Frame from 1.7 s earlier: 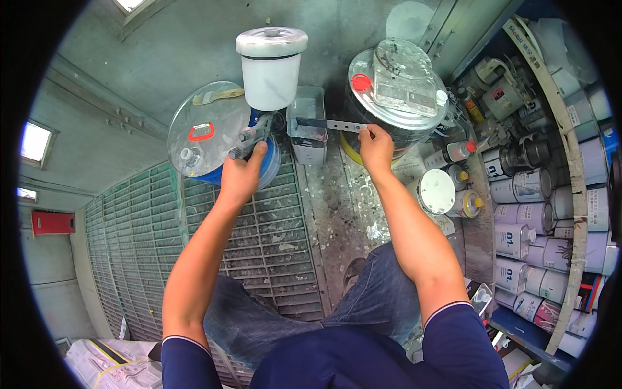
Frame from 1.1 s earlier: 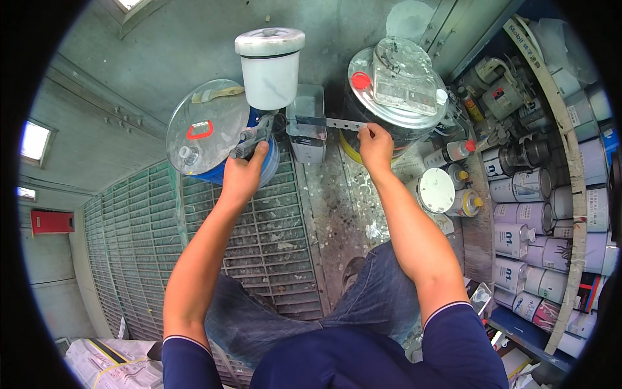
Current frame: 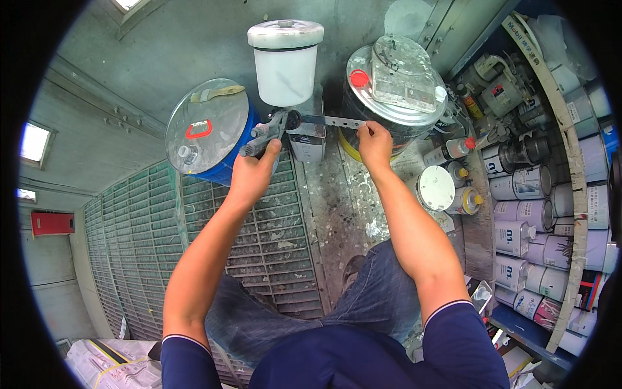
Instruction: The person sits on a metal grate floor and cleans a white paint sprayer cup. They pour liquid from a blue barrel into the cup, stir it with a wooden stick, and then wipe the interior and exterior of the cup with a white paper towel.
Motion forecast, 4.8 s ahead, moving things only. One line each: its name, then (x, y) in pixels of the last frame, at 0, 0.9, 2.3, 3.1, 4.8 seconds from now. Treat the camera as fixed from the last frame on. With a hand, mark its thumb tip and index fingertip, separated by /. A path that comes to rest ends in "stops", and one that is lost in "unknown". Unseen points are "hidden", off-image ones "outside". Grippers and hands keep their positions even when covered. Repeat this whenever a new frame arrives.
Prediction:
spray gun with white cup: (283, 94) (278, 99) (285, 106) (276, 104) (291, 105)
round white cup lid: (285, 33) (280, 41) (287, 46) (277, 45) (295, 45)
left hand: (276, 142)/(273, 138) (274, 145)/(267, 139) (277, 151)/(272, 151) (270, 147)/(264, 141) (281, 152)/(271, 140)

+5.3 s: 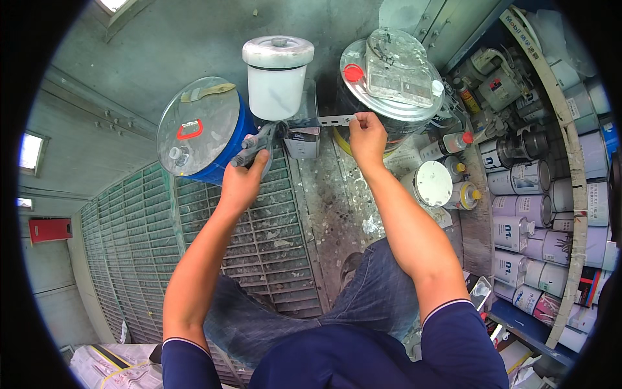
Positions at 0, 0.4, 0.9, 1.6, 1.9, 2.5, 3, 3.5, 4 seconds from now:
spray gun with white cup: (274, 107) (262, 104) (253, 96) (252, 88) (260, 87) (260, 89) (248, 146) (259, 172) (248, 152)
round white cup lid: (278, 50) (266, 49) (249, 40) (248, 35) (260, 34) (258, 32) (245, 99) (265, 135) (247, 110)
perforated metal mixing stick: (321, 122) (320, 120) (318, 108) (306, 108) stops
left hand: (265, 151)/(261, 145) (261, 149)/(250, 141) (255, 142)/(250, 138) (256, 135)/(251, 132) (259, 134)/(255, 129) (262, 136)/(256, 130) (254, 188)/(251, 186) (253, 209)/(249, 207) (248, 194)/(237, 179)
right hand: (354, 120)/(355, 118) (354, 119)/(355, 117) (349, 119)/(350, 119) (338, 121)/(338, 124) (340, 121)/(341, 127) (342, 118)/(343, 123) (347, 113)/(345, 118) stops

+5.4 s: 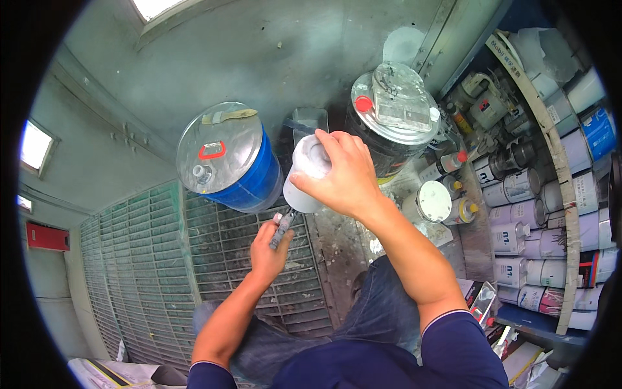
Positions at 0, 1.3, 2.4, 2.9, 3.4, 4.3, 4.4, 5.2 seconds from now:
spray gun with white cup: (299, 197) (275, 172) (292, 122) (178, 157) (185, 276) (224, 311) stops
round white cup lid: (313, 156) (327, 241) (336, 245) stops
wooden-handled paintbrush: (228, 116) (228, 116) (228, 116) (228, 116) (229, 101) (155, 247) (165, 273) (167, 292)
blue barrel with red handle: (228, 158) (228, 158) (228, 158) (228, 158) (228, 158) (201, 257) (209, 258) (217, 252)
left hand: (292, 234)/(285, 229) (249, 200)/(236, 212) (241, 129)/(240, 120) (165, 210)/(170, 226) (195, 304)/(190, 303) (232, 338)/(229, 344) stops
right hand: (298, 182)/(320, 134) (325, 238)/(326, 243) (387, 238)/(370, 247) (283, 123)/(287, 119) (247, 100)/(249, 94) (171, 243)/(167, 236) (179, 264)/(174, 257) (181, 281)/(180, 276)

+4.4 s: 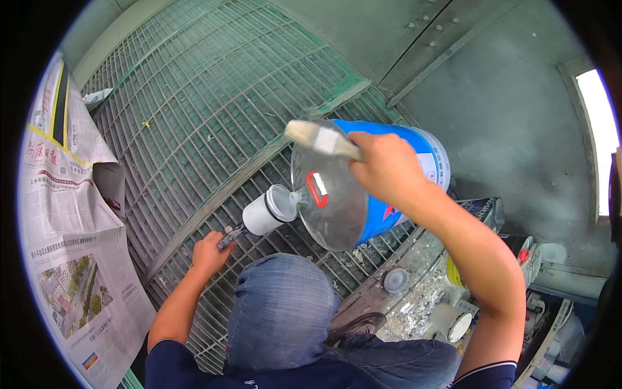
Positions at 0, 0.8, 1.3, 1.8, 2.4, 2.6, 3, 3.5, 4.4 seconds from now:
spray gun with white cup: (261, 216) (258, 212) (283, 208) (298, 187) (325, 148) (358, 165) (355, 170) (367, 171) (376, 223)
round white cup lid: (396, 280) (396, 280) (396, 280) (396, 280) (396, 280) (396, 280) (385, 278) (378, 233) (452, 265)
wooden-handled paintbrush: (328, 142) (281, 149) (437, 122) (496, 125) (522, 193) (422, 271) (406, 271) (401, 235) (521, 286)
blue barrel with red handle: (362, 187) (361, 186) (389, 179) (451, 160) (462, 165) stops
left hand: (234, 244)/(223, 243) (230, 242)/(220, 240) (254, 233)/(247, 229) (273, 208)/(274, 191) (305, 191)/(293, 194) (331, 201)/(317, 202) (328, 208)/(320, 207) (340, 211)/(331, 211) (346, 222)/(355, 215)
right hand: (357, 161)/(354, 146) (314, 165)/(318, 158) (444, 149)/(446, 142) (500, 139)/(500, 138) (499, 193)/(496, 192) (415, 279)/(415, 281) (395, 282)/(395, 284) (386, 244)/(384, 247) (520, 297)/(522, 284)

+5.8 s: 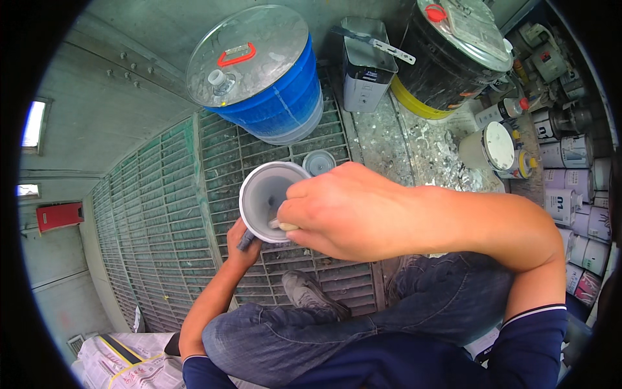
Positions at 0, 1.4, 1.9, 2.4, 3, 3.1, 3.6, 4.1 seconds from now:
spray gun with white cup: (267, 206) (265, 183) (276, 183) (279, 178) (281, 182) (274, 184) (276, 185) (278, 180)
wooden-handled paintbrush: (284, 225) (281, 178) (254, 132) (254, 133) (288, 168) (274, 150) (244, 140) (259, 125)
left hand: (260, 232)/(260, 220) (267, 226)/(264, 229) (274, 229)/(271, 238) (270, 226)/(267, 230) (267, 226)/(262, 226) (270, 230)/(266, 234) (275, 232)/(273, 236) (272, 228)/(269, 236)
right hand: (311, 232)/(316, 219) (288, 179)/(291, 174) (278, 133)/(271, 115) (273, 138)/(289, 137) (292, 161)/(295, 161) (290, 131)/(285, 133) (270, 134)/(263, 112) (273, 127)/(276, 115)

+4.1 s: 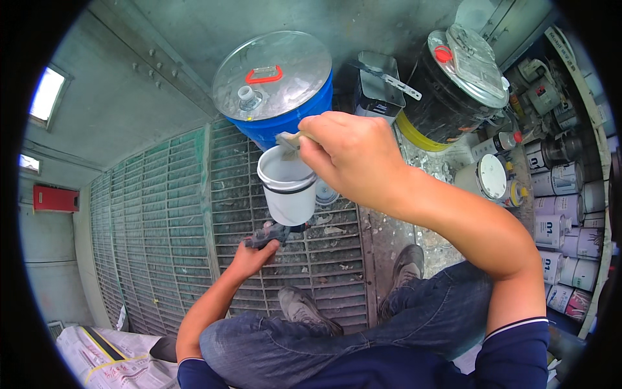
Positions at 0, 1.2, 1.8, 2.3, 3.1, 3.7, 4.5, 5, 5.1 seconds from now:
spray gun with white cup: (288, 196) (265, 202) (271, 202) (286, 198) (294, 198) (281, 208) (267, 222) (269, 228) (267, 227)
wooden-handled paintbrush: (292, 141) (329, 205) (327, 202) (322, 186) (314, 161) (298, 202) (294, 209) (288, 213) (286, 209)
left hand: (278, 241)/(274, 248) (238, 217)/(227, 217) (237, 222)/(231, 220) (252, 226)/(244, 221) (267, 236)/(262, 225) (265, 237)/(263, 227) (256, 240)/(257, 231) stops
right hand: (304, 144)/(307, 135) (361, 180)/(348, 177) (344, 199)/(334, 189) (349, 194)/(338, 181) (349, 175)/(335, 161) (333, 208)/(329, 197) (329, 222)/(329, 209) (323, 226)/(322, 213) (322, 228)/(321, 216)

